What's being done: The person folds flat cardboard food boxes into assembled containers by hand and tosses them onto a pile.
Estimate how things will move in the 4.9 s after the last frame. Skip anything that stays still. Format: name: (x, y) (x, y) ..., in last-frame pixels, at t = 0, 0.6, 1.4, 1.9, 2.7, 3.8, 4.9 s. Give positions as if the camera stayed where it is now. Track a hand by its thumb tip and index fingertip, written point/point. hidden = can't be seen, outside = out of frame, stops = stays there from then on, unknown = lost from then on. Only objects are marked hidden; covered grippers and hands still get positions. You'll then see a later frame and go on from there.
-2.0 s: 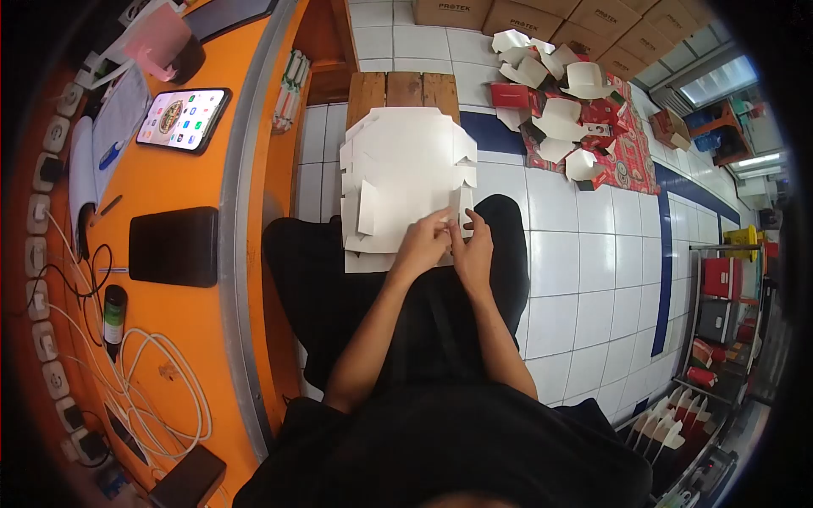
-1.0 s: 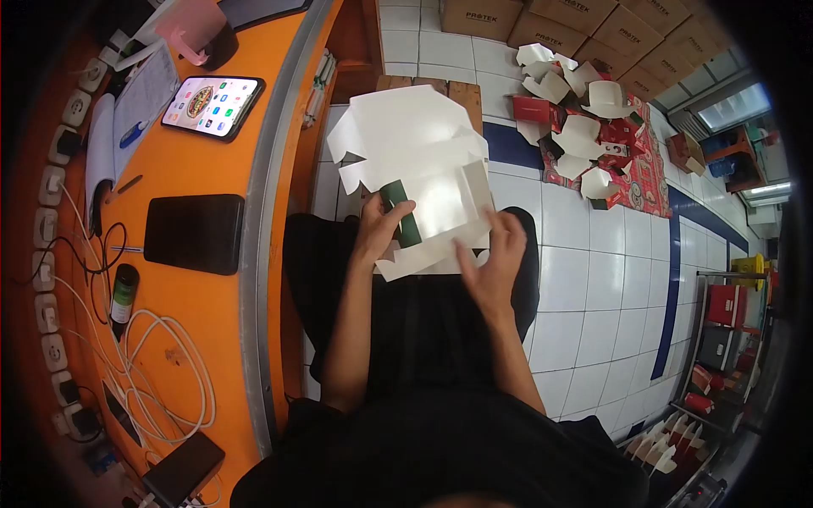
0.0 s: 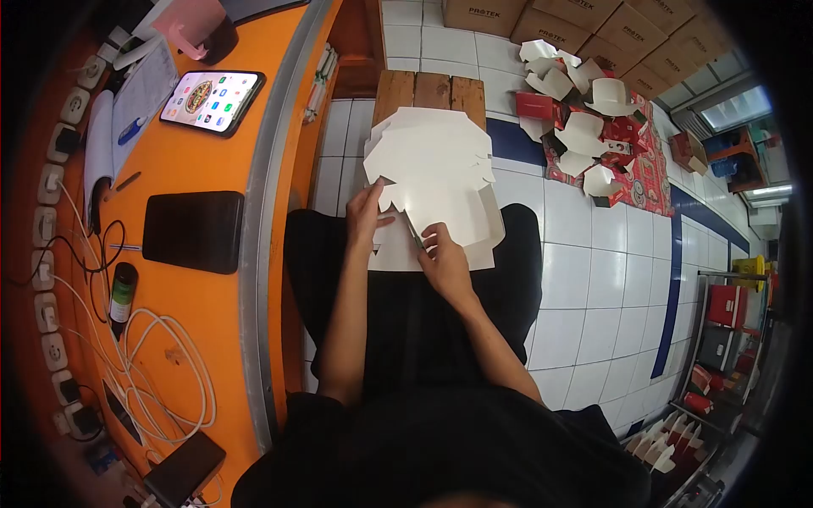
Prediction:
white, green and red cardboard food box: (432, 184) (451, 202) (421, 201) (423, 206) (466, 147) hidden hidden
white, green and red cardboard food box: hidden hidden hidden hidden (435, 199) (424, 187) (427, 184)
left hand: (382, 180)/(387, 190) (406, 216)/(403, 210) (466, 210)/(460, 217) (432, 217)/(430, 204) (394, 238)/(380, 203) (368, 222)/(363, 208) (417, 235)/(392, 206)
right hand: (421, 251)/(427, 237) (405, 234)/(407, 213) (480, 195)/(482, 202) (467, 218)/(480, 203) (513, 199)/(507, 186) (475, 228)/(498, 210) (450, 243)/(458, 213)

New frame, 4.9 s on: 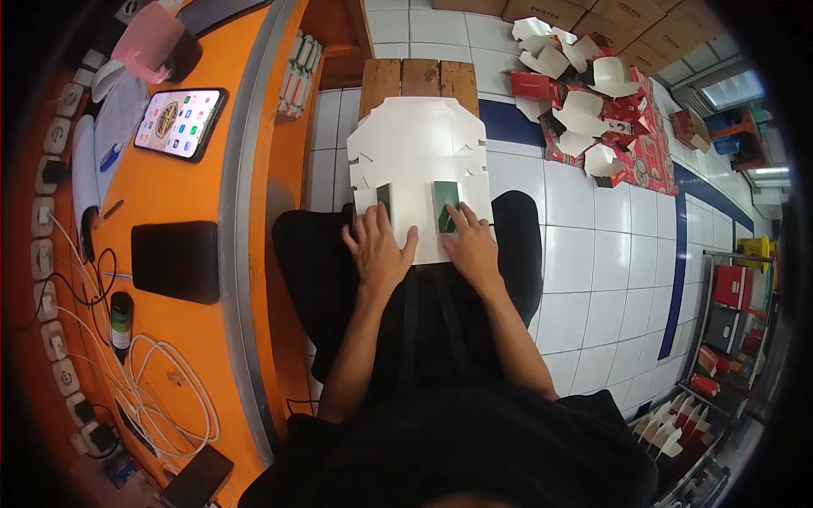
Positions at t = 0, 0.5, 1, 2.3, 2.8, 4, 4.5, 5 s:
white, green and red cardboard food box: (418, 179) (423, 181) (423, 172) (393, 162) (410, 162) (433, 191) (410, 194) (410, 205)
left hand: (410, 232)/(383, 204) (449, 199)/(452, 200) (458, 220)/(457, 204) (406, 188)/(398, 187) (423, 196)/(416, 196) (392, 208)/(387, 210) (466, 209)/(459, 210) (445, 199)/(445, 200)
right hand: (445, 238)/(452, 206) (481, 249)/(499, 218) (463, 229)/(465, 219) (429, 245)/(437, 239) (442, 238)/(449, 239) (461, 192)/(474, 174) (472, 181)/(477, 188) (455, 207)/(462, 213)

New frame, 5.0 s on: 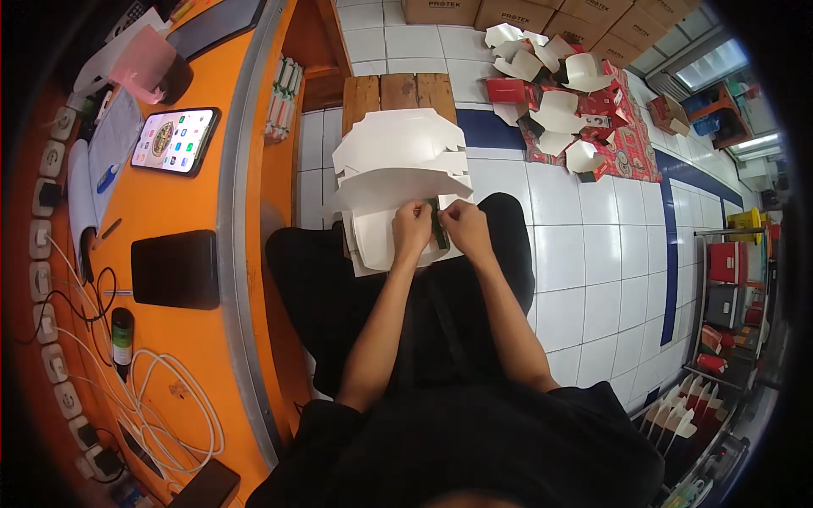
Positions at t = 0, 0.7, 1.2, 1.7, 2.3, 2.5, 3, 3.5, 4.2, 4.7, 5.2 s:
white, green and red cardboard food box: (396, 213) (399, 212) (582, 9) hidden hidden hidden hidden hidden hidden hidden hidden
left hand: (430, 205)/(430, 207) (374, 258)/(373, 254) (354, 238)/(328, 221) (371, 238)/(347, 218) (379, 231)/(370, 210) (396, 237)/(377, 210) (397, 229)/(379, 207) (386, 225)/(372, 205) (431, 220)/(418, 220) (433, 200)/(435, 196) (449, 224)/(447, 210)
right hand: (440, 212)/(447, 217) (438, 252)/(440, 250) (573, 91)/(612, 65) (451, 228)/(476, 206) (458, 223)/(462, 211) (432, 239)/(443, 209) (429, 242)/(439, 199) (428, 245)/(441, 209) (439, 247)/(449, 239) (466, 238)/(474, 230) (455, 222)/(457, 217)

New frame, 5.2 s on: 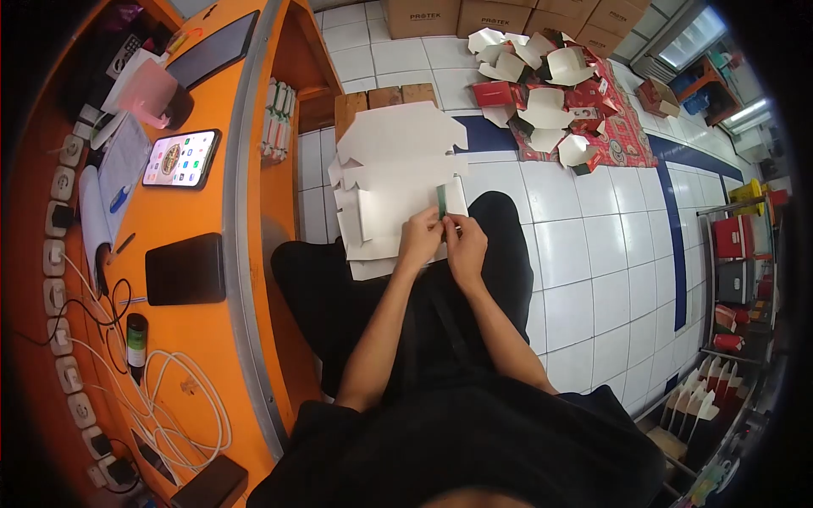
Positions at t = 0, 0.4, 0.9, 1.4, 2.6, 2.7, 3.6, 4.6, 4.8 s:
white, green and red cardboard food box: (400, 182) (400, 185) (385, 183) (374, 166) (412, 195) (410, 196) (393, 222) (466, 85) (548, 21)
left hand: (441, 224)/(439, 210) (348, 199)/(337, 190) (385, 204)/(380, 202) (391, 194)/(388, 197) (376, 221)/(373, 224) (374, 222)/(369, 225) (427, 203)/(430, 210) (365, 249)/(340, 225) (353, 242)/(328, 232)
right hand: (446, 220)/(448, 215) (461, 218)/(459, 209) (452, 220)/(465, 194) (415, 230)/(422, 229) (396, 228)/(397, 210) (447, 182)/(461, 168) (430, 213)/(439, 211) (508, 139)/(513, 135) (532, 102)/(550, 82)

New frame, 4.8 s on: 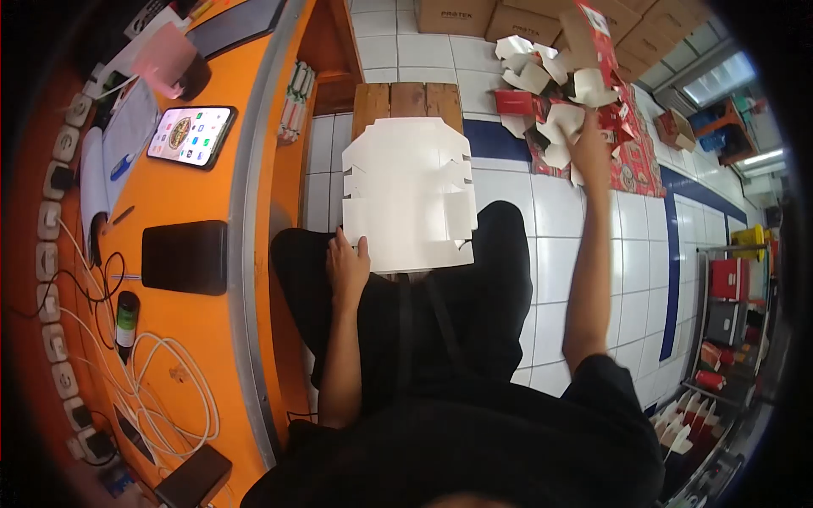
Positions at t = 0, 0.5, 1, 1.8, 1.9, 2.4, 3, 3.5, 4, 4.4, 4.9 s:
white, green and red cardboard food box: (409, 193) (410, 191) (410, 193) (411, 197) (411, 196) (413, 198) (415, 193) (417, 185) (395, 179) (392, 162) (414, 193)
left hand: (358, 238)/(333, 224) (376, 236)/(361, 211) (390, 243)/(381, 211) (408, 261)/(382, 232) (410, 260)/(382, 229) (436, 211)/(435, 213) (450, 241)/(447, 223) (385, 203)/(386, 210) (397, 197)/(390, 198) (410, 197)/(404, 198) (368, 190)/(373, 194)
right hand: (560, 122)/(581, 105) (450, 229)/(463, 208) (433, 249)/(442, 213) (433, 250)/(452, 225) (435, 252)/(453, 229) (458, 254)/(481, 227) (455, 241)/(460, 234) (475, 236)/(474, 217) (432, 254)/(438, 228) (430, 235)/(437, 236) (406, 254)/(412, 240)

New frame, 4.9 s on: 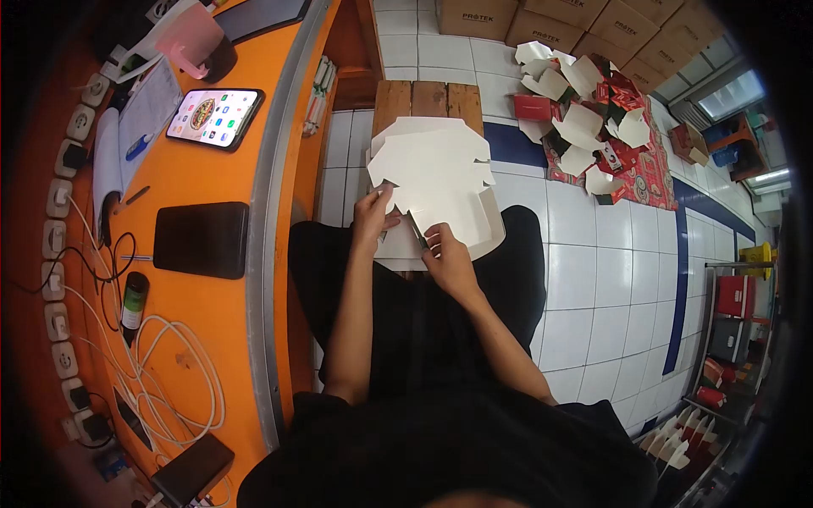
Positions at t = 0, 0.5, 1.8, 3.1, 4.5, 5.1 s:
white, green and red cardboard food box: (434, 190) (456, 206) (422, 221) (520, 101) hidden hidden
stack of flat white box blanks: (429, 193) (429, 193) (429, 193) (433, 190) (431, 184) (428, 173)
left hand: (389, 185)/(392, 190) (413, 223)/(412, 225) (457, 206)/(459, 213) (388, 237)/(374, 205) (383, 217)/(370, 201) (378, 208)/(378, 192)
right hand: (424, 251)/(430, 237) (416, 237)/(419, 212) (468, 217)/(473, 216) (563, 165)/(565, 160) (476, 224)/(497, 209) (481, 207)/(485, 195)

